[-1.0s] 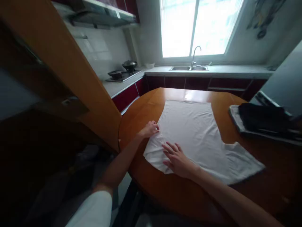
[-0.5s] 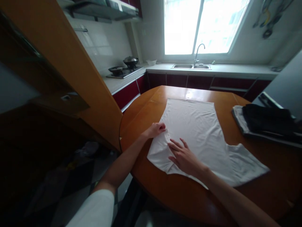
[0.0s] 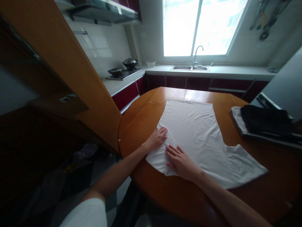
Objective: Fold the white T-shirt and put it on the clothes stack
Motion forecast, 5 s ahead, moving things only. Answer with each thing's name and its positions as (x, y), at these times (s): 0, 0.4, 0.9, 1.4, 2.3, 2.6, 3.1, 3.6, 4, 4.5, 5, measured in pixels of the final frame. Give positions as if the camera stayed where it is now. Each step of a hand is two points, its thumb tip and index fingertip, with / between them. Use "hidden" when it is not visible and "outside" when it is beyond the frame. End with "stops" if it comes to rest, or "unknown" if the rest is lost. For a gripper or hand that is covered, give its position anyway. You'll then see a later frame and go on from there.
white T-shirt: (193, 139) (193, 137) (191, 135) (189, 133) (193, 136) (189, 135) (188, 132) (188, 130) (190, 130) (186, 129) (190, 126)
left hand: (166, 136)/(169, 130) (165, 132)/(164, 132) (166, 131)/(169, 129) (170, 138)/(171, 128) (170, 131)/(171, 124) (178, 135)/(181, 132) (209, 156)/(213, 159) (208, 152)/(210, 154) (220, 145)/(225, 149) (226, 141)/(222, 143) (217, 121)/(221, 120)
right hand: (167, 164)/(163, 153) (167, 164)/(163, 152) (165, 166)/(163, 153) (233, 146)/(229, 141) (230, 146)/(226, 142) (237, 146)/(230, 144) (220, 138)/(220, 140) (217, 137)/(218, 139) (242, 159)/(240, 157) (241, 182)/(238, 183) (237, 159)/(229, 150)

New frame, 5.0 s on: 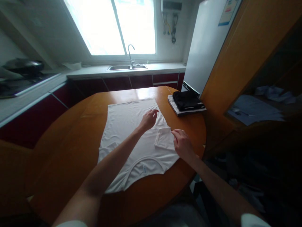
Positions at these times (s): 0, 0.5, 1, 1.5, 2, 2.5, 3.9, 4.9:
white T-shirt: (132, 129) (137, 136) (137, 137) (138, 139) (139, 148) (138, 141) (139, 132) (136, 142)
left hand: (157, 114)/(159, 112) (114, 149)/(117, 142) (116, 160)/(119, 150) (103, 192)/(109, 190) (99, 207)/(102, 210) (102, 152)/(102, 155) (125, 138)/(125, 129) (86, 181)/(91, 179)
right hand: (175, 137)/(170, 134) (159, 137)/(161, 126) (164, 146)/(160, 140) (176, 160)/(174, 163) (180, 166)/(180, 171) (163, 126)/(164, 129) (155, 130)/(155, 122) (177, 146)/(176, 148)

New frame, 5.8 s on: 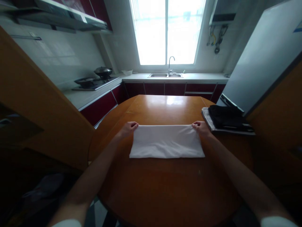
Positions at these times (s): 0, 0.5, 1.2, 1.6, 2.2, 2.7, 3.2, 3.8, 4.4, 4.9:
white T-shirt: (167, 141) (167, 143) (168, 142) (162, 142) (161, 142) (179, 143) (183, 142) (184, 142) (184, 139) (194, 138)
left hand: (139, 125)/(138, 127) (158, 137)/(158, 130) (164, 142)/(164, 132) (146, 132)/(145, 127) (142, 132)/(141, 130) (176, 133)/(177, 126) (179, 141)/(180, 134) (180, 142)/(181, 134) (186, 147)/(188, 140) (173, 132)/(175, 134)
right hand: (192, 125)/(192, 127) (177, 136)/(179, 128) (194, 135)/(198, 132) (192, 134)/(191, 129) (172, 141)/(169, 140) (182, 133)/(182, 133) (191, 138)/(187, 133) (193, 130)/(196, 128) (194, 140)/(197, 140) (200, 125)/(198, 124)

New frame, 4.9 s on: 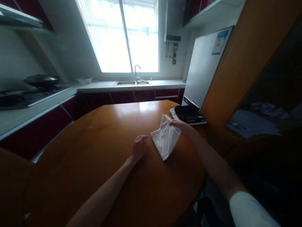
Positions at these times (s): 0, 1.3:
white T-shirt: (166, 137) (189, 112)
right hand: (169, 125)/(167, 124) (194, 108)/(196, 106)

